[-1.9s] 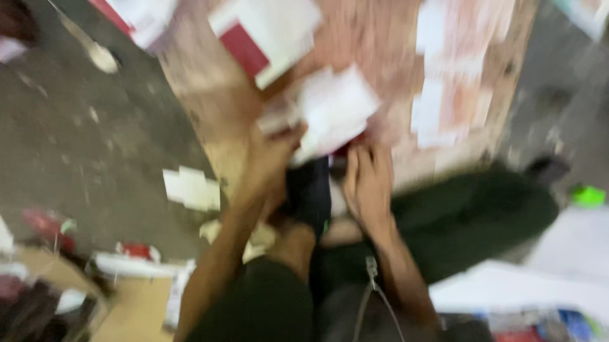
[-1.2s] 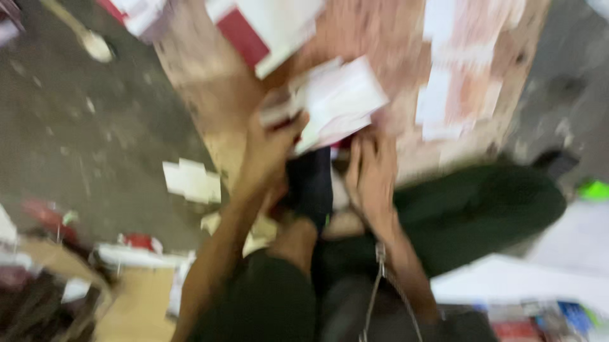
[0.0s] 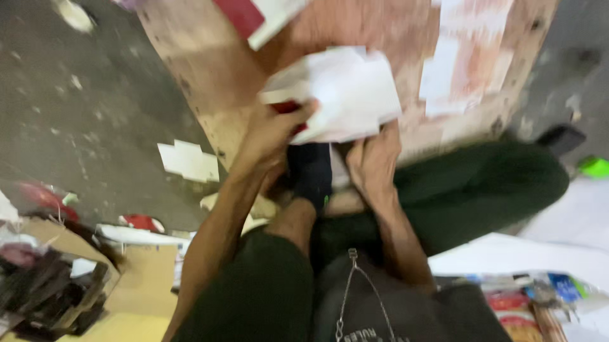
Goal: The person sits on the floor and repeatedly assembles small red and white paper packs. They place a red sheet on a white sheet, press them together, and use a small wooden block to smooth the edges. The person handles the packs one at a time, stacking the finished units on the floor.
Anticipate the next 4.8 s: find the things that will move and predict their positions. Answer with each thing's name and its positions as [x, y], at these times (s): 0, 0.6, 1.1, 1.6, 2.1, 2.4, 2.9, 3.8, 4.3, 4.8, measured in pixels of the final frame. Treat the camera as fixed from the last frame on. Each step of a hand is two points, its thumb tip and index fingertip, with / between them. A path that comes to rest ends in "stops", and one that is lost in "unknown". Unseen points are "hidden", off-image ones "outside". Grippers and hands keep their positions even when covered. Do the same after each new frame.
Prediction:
bunch of flat red and white box blanks: [335, 95] [339, 113] [330, 100] [321, 96] [348, 107] [348, 121] [335, 112] [335, 88] [330, 85] [327, 86]
left hand: [326, 116]/[318, 93] [326, 112]/[315, 92] [324, 122]/[315, 103] [322, 122]/[318, 99] [330, 119]/[322, 108] [330, 112]/[313, 87] [320, 103]/[307, 83] [319, 100]/[293, 74] [310, 91]/[295, 67] [305, 93]/[285, 71]
right hand: [368, 129]/[370, 109] [369, 127]/[371, 108] [366, 136]/[366, 122] [367, 137]/[370, 122] [368, 137]/[371, 118] [370, 134]/[373, 120] [356, 123]/[362, 105] [356, 120]/[358, 105] [352, 113]/[353, 96] [348, 114]/[349, 98]

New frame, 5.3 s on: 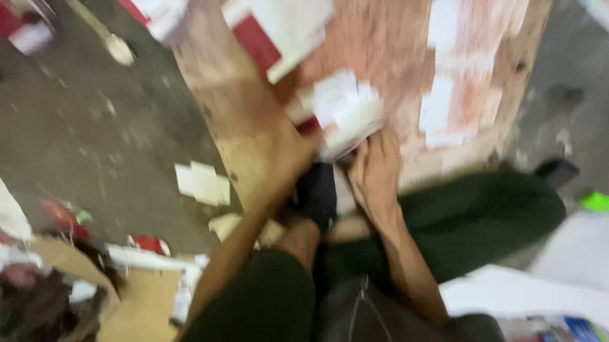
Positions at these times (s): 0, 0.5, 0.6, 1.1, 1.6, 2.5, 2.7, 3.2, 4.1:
bunch of flat red and white box blanks: [340, 119] [325, 110] [319, 125] [318, 132] [299, 105] [353, 147] [349, 122] [335, 115] [316, 118]
left hand: [324, 110]/[310, 99] [297, 116]/[292, 111] [291, 117]/[282, 110] [307, 130]/[298, 119] [306, 129]/[301, 116] [331, 126]/[315, 111] [336, 124]/[318, 104] [321, 120]/[308, 102] [309, 122]/[296, 117]
right hand: [357, 140]/[360, 126] [353, 153]/[363, 135] [373, 195]/[378, 170] [365, 132]/[372, 126] [338, 163]/[357, 139] [372, 156]/[372, 141] [373, 145]/[374, 130] [359, 143]/[362, 128] [350, 149]/[360, 141]

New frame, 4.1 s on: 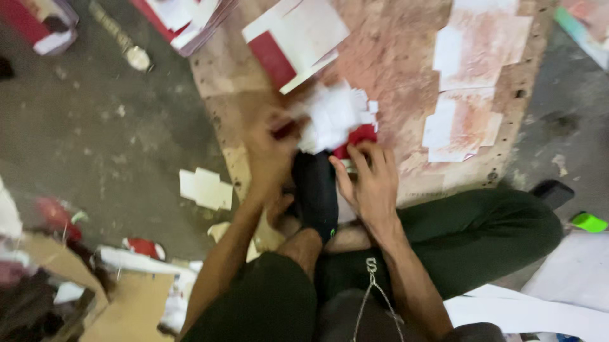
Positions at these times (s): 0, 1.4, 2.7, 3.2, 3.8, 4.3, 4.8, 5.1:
bunch of flat red and white box blanks: [319, 119] [345, 139] [322, 110] [347, 131] hidden hidden hidden hidden
left hand: [312, 123]/[299, 118] [327, 131]/[316, 126] [328, 125]/[315, 115] [341, 144]/[324, 112] [346, 151]/[347, 120] [351, 152]/[340, 113] [330, 172]/[317, 141] [304, 189]/[287, 162]
right hand: [353, 150]/[363, 142] [361, 143]/[364, 129] [355, 150]/[362, 139] [362, 147]/[373, 135] [340, 114]/[343, 98] outside unknown

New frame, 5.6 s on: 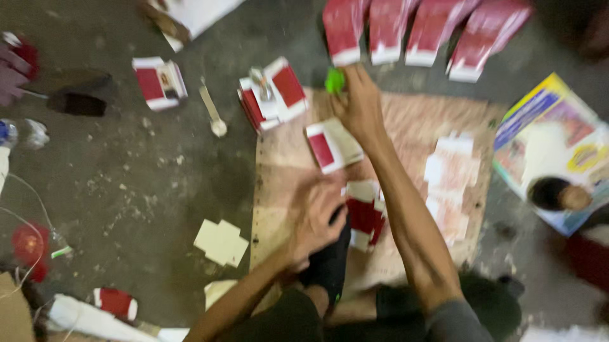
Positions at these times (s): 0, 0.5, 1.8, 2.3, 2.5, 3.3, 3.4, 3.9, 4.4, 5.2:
bunch of flat red and white box blanks: [333, 144] [337, 148] [356, 216] [337, 195] [351, 205] [337, 189] [350, 214] [346, 208] [341, 209] [336, 203]
left hand: [343, 213]/[342, 195] [335, 170]/[334, 158] [339, 223]/[338, 207] [333, 211]/[337, 199] [341, 209]/[334, 193] [331, 213]/[328, 199] [326, 211]/[319, 195] [335, 209]/[331, 196] [326, 226]/[318, 209] [323, 216]/[322, 210]
right hand: [327, 91]/[334, 54] [351, 164]/[369, 155] [363, 217]/[376, 207] [368, 232]/[371, 221] [371, 222]/[370, 210] [371, 221]/[372, 212] [372, 217]/[373, 208] [370, 217]/[369, 207] [364, 224]/[365, 215] [358, 228]/[364, 213]

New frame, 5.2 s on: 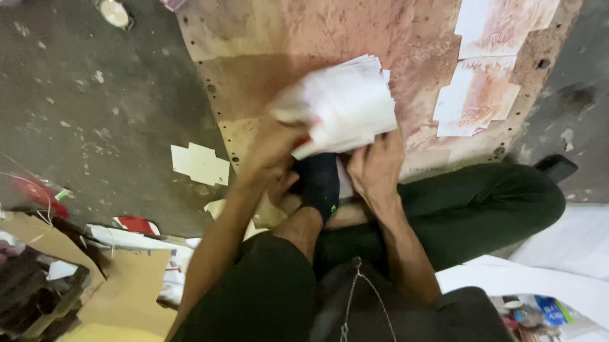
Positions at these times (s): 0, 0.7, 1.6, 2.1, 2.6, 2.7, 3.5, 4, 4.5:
bunch of flat red and white box blanks: [335, 107] [338, 109] [328, 98] [336, 106] [332, 116] [326, 100] [321, 94] [322, 107] [330, 116]
left hand: [318, 129]/[318, 117] [318, 129]/[318, 108] [315, 125]/[312, 105] [318, 121]/[312, 97] [320, 114]/[311, 93] [314, 107]/[307, 88] [323, 118]/[313, 100] [324, 129]/[314, 111] [323, 144]/[317, 136]
right hand: [363, 145]/[371, 124] [358, 140]/[366, 121] [354, 140]/[362, 120] [355, 139]/[362, 120] [352, 141]/[363, 122] [352, 148]/[362, 128] [355, 146]/[363, 129] [355, 157]/[365, 141] [356, 161]/[364, 140]

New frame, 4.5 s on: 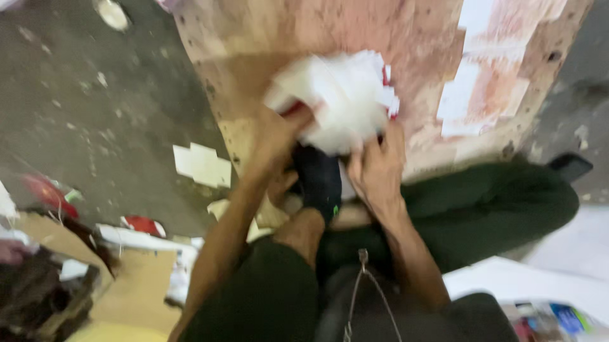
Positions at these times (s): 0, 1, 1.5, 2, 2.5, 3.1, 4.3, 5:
bunch of flat red and white box blanks: [326, 102] [317, 88] [314, 79] [314, 78] [331, 115] [344, 113] hidden hidden
pile of folded red and white packs: [384, 87] [384, 87] [384, 87] [384, 87] [384, 87] [384, 87] [384, 87] [368, 119]
left hand: [320, 132]/[314, 124] [322, 124]/[313, 117] [320, 101]/[308, 88] [323, 110]/[311, 94] [326, 116]/[313, 103] [338, 126]/[322, 116] [352, 124]/[351, 91] [364, 133]/[359, 60]
right hand: [356, 149]/[363, 126] [354, 137]/[362, 120] [353, 139]/[360, 119] [354, 139]/[363, 121] [354, 142]/[358, 126] [377, 135]/[386, 126] [369, 126]/[365, 91] [394, 106]/[429, 79]

